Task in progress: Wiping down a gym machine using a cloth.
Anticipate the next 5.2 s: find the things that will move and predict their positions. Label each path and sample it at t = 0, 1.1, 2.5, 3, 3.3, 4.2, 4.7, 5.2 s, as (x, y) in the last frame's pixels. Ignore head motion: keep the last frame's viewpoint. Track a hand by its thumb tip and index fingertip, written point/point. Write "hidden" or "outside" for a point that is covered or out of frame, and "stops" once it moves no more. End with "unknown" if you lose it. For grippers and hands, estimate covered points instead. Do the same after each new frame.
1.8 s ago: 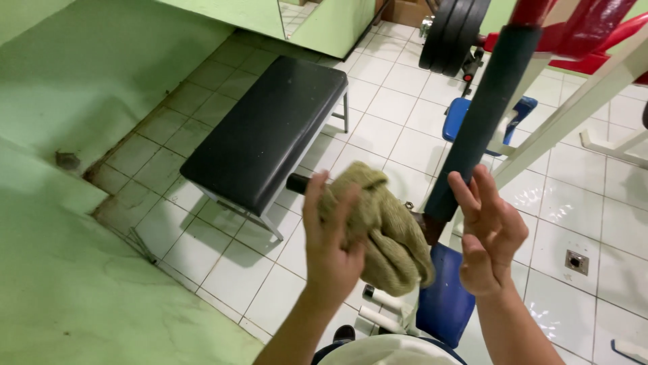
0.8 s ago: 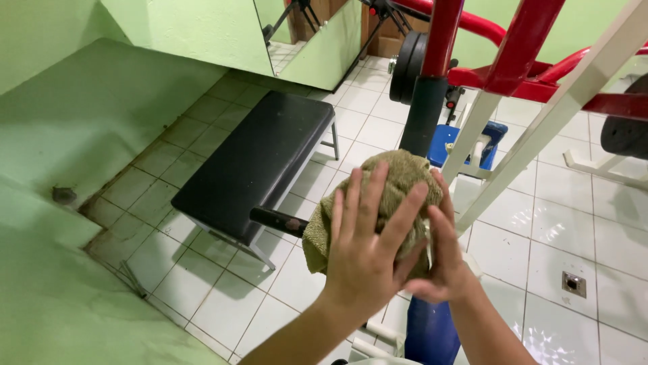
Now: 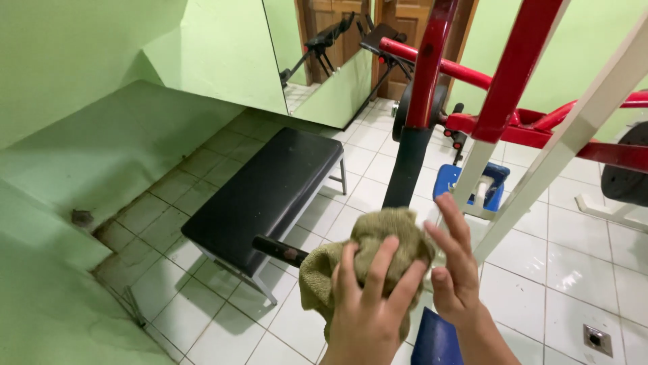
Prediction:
olive green cloth: (367, 266) (285, 262) (318, 272) (379, 302) (356, 272) (388, 144) (384, 110) (382, 45)
left hand: (412, 290)/(428, 260) (289, 263)/(272, 255) (323, 271)/(305, 249) (392, 316)/(386, 302) (402, 246)/(409, 227) (445, 131)/(463, 112) (445, 117)/(469, 83) (455, 51)/(467, 23)
right hand: (433, 269)/(420, 226) (400, 282)/(373, 266) (380, 288)/(377, 258) (379, 285)/(411, 247) (386, 288)/(402, 232) (484, 256)/(479, 222) (476, 194)/(482, 160) (455, 110)/(464, 69)

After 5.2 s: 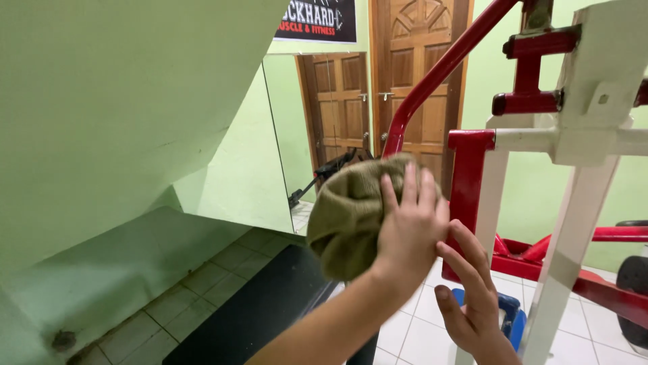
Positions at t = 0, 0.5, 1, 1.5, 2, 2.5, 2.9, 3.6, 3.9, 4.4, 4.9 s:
olive green cloth: (362, 213) (445, 194) (434, 207) (422, 172) (441, 121) (438, 102) (435, 113) (485, 109) (509, 151) (542, 121) (602, 80)
left hand: (429, 220)/(435, 199) (438, 171)/(426, 130) (392, 205)/(395, 167) (400, 204)/(398, 160) (434, 183)/(417, 141) (432, 150)/(410, 106) (437, 138)/(415, 88) (475, 158)/(456, 114) (486, 173)/(466, 164) (522, 151)/(520, 86) (564, 147)/(553, 81)
right hand: (437, 286)/(437, 247) (413, 257)/(468, 195) (392, 234)/(410, 188) (408, 162)/(411, 140) (416, 135)/(418, 95) (413, 116)/(408, 71) (412, 123)/(414, 93) (464, 111)/(456, 91) (489, 158)/(491, 144) (525, 130)/(524, 108) (579, 87)/(574, 65)

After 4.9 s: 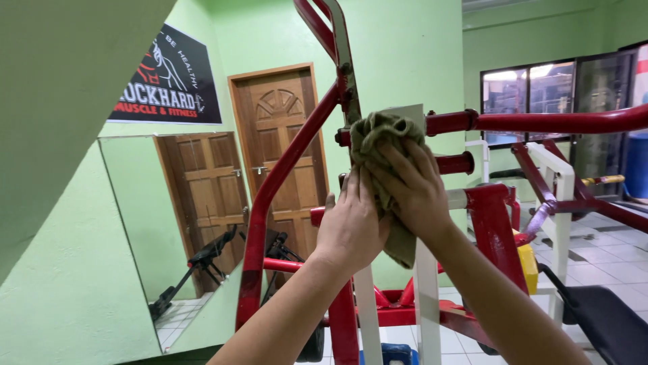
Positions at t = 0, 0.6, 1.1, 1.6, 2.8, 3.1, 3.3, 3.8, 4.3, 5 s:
olive green cloth: (388, 172) (399, 177) (405, 166) (406, 182) (450, 159) (453, 186) (460, 167) (394, 180) (273, 303) (276, 309)
red machine lever arm with dark padded grip: (257, 218) (257, 218) (257, 218) (257, 218) (257, 218) (257, 218) (257, 218) (257, 218) (257, 218) (238, 255)
left hand: (384, 222)/(362, 170) (380, 231)/(365, 173) (373, 238)/(366, 181) (374, 241)/(363, 187) (375, 237)/(360, 180) (412, 210)/(381, 158) (409, 210)/(387, 156) (355, 215)/(343, 170) (278, 314)/(252, 267) (238, 364)/(212, 295)
right hand: (375, 179)/(367, 162) (389, 180)/(388, 153) (392, 160)/(394, 134) (396, 191)/(393, 169) (439, 157)/(445, 132) (435, 192)/(438, 165) (446, 165)/(448, 141) (376, 201)/(379, 167) (265, 326)/(244, 309) (268, 318)/(250, 290)

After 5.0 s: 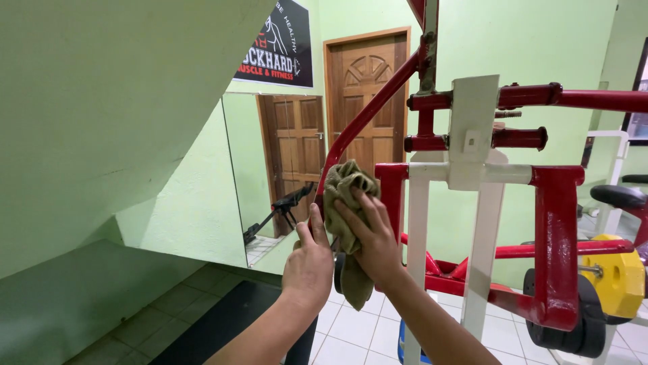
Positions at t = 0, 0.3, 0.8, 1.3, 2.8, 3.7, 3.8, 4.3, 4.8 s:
olive green cloth: (350, 223) (338, 224) (318, 207) (317, 201) (297, 154) (321, 93) (330, 101) (394, 163) (406, 203)
red machine lever arm with dark padded grip: (324, 188) (318, 170) (292, 160) (285, 168) (265, 172) (271, 79) (273, 78) (300, 77) (300, 77)
left hand: (318, 256)/(308, 204) (304, 249)/(299, 191) (265, 197)/(278, 154) (273, 182)/(271, 149) (282, 180)/(265, 147) (299, 121)/(298, 86) (319, 133)/(309, 99) (379, 175)/(374, 133) (388, 218)/(381, 180)
right hand: (343, 230)/(336, 204) (325, 235)/(314, 210) (291, 209)/(294, 173) (288, 191)/(284, 146) (263, 190)/(256, 149) (292, 132)/(298, 80) (303, 135)/(309, 86) (377, 158)/(375, 127) (385, 209)/(382, 191)

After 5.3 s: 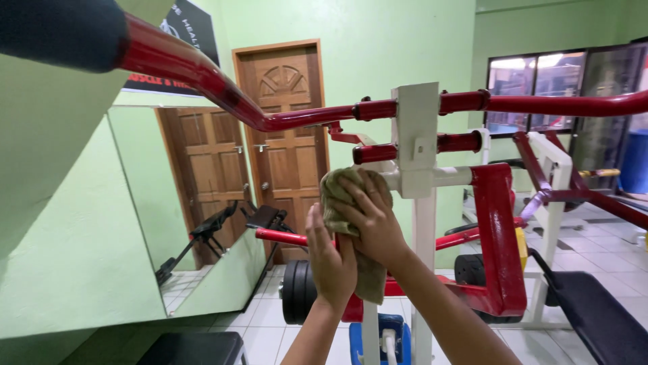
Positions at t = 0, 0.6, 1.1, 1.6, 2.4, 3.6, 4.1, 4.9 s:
olive green cloth: (354, 218) (394, 193) (423, 157) (434, 147) (446, 146) (454, 161) (441, 162) (459, 142)
left hand: (345, 229)/(320, 202) (385, 218)/(366, 186) (404, 190)/(390, 160) (414, 183)/(404, 156) (411, 191)/(404, 158) (410, 191)/(408, 162) stops
right hand: (329, 225)/(330, 201) (382, 190)/(381, 174) (402, 155)/(403, 131) (414, 145)/(417, 120) (442, 138)/(432, 114) (450, 152)/(450, 121) (430, 158)/(429, 131) (457, 119)/(467, 98)

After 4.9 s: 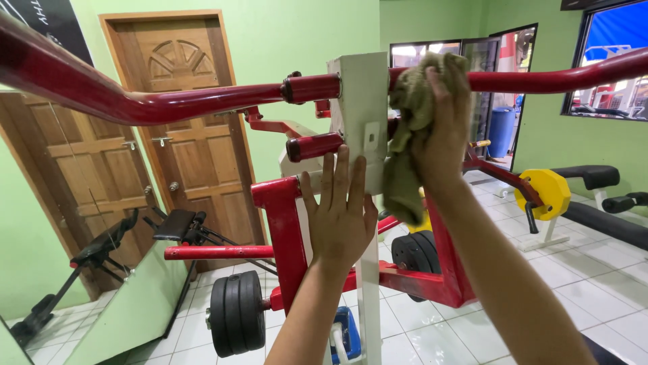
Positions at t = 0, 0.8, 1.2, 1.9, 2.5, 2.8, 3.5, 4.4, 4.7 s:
olive green cloth: (417, 127) (360, 143) (342, 123) (379, 155) (386, 151) (411, 127) (408, 138) (406, 169) (390, 172)
left hand: (364, 196)/(360, 157) (334, 190)/(310, 156) (327, 191)/(292, 154) (350, 191)/(337, 159) (350, 195)/(343, 161) (353, 193)/(347, 159) (359, 195)/(352, 161) (378, 223)/(371, 189) (414, 189)/(406, 152)
right hand: (412, 99)/(427, 71) (316, 163)/(317, 115) (305, 118)/(292, 94) (375, 147)/(366, 112) (386, 154)/(382, 114) (416, 110)/(412, 72) (412, 112)/(409, 76) (387, 191)/(392, 134) (429, 175)/(395, 125)

